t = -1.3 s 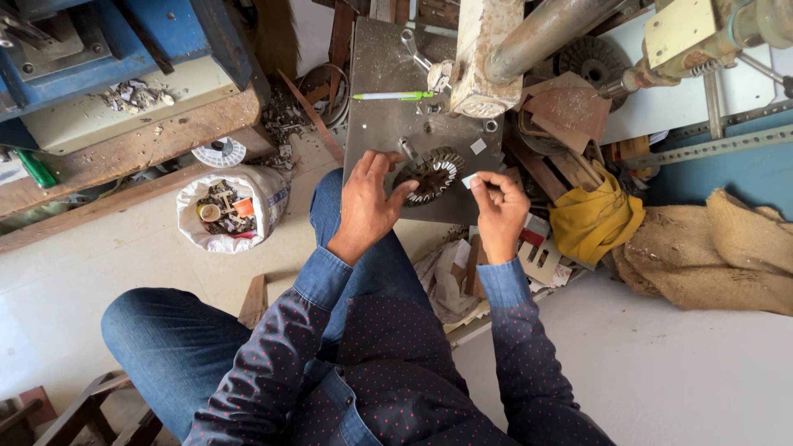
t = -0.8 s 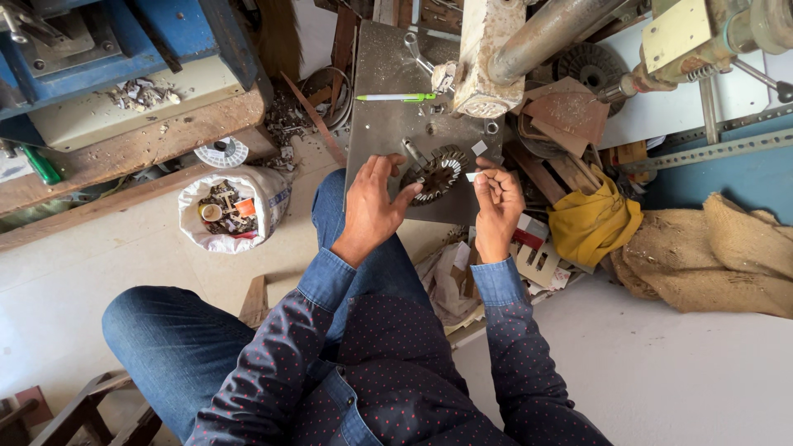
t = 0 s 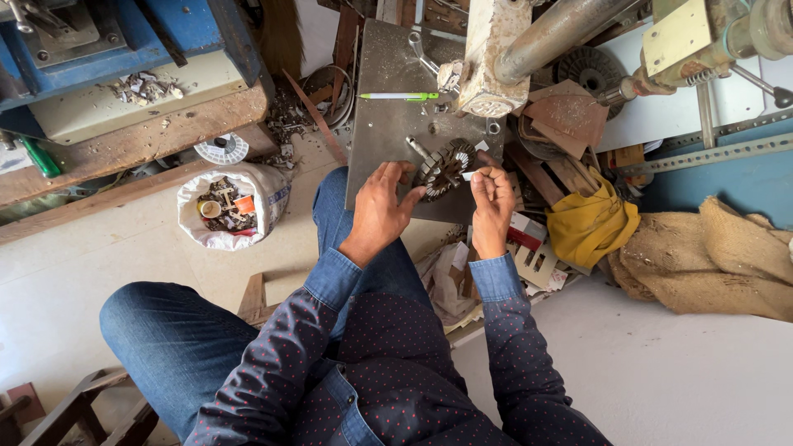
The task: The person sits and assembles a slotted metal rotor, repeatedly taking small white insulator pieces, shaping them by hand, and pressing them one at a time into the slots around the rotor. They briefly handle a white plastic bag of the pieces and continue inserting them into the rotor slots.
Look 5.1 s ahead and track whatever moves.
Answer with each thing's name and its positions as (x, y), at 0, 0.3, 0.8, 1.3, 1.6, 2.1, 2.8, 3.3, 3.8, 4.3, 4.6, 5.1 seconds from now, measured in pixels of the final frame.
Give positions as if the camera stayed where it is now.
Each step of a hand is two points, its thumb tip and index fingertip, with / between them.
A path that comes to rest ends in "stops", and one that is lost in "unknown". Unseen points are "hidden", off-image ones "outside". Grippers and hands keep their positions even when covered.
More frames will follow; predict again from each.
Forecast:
small white insulator piece: (468, 176) (468, 176) (488, 166) (470, 189) (459, 203) (468, 201) (401, 251) (389, 246) (389, 253) (386, 255) (383, 260) (383, 265)
left hand: (423, 191)/(411, 169) (423, 192)/(410, 170) (430, 183)/(416, 166) (412, 190)/(401, 177) (417, 190)/(405, 174) (418, 193)/(405, 176) (384, 257)/(396, 247) (378, 257)/(382, 253) (380, 270)/(382, 264) (378, 269)/(380, 266) stops
right hand: (475, 167)/(476, 163) (475, 167)/(476, 164) (490, 155)/(493, 154) (459, 192)/(464, 192) (460, 196)/(466, 196) (470, 201)/(474, 199) (412, 237)/(412, 229) (397, 255)/(398, 246) (394, 265)/(397, 255) (391, 264)/(394, 255) (387, 268)/(391, 260) (385, 274)/(391, 263)

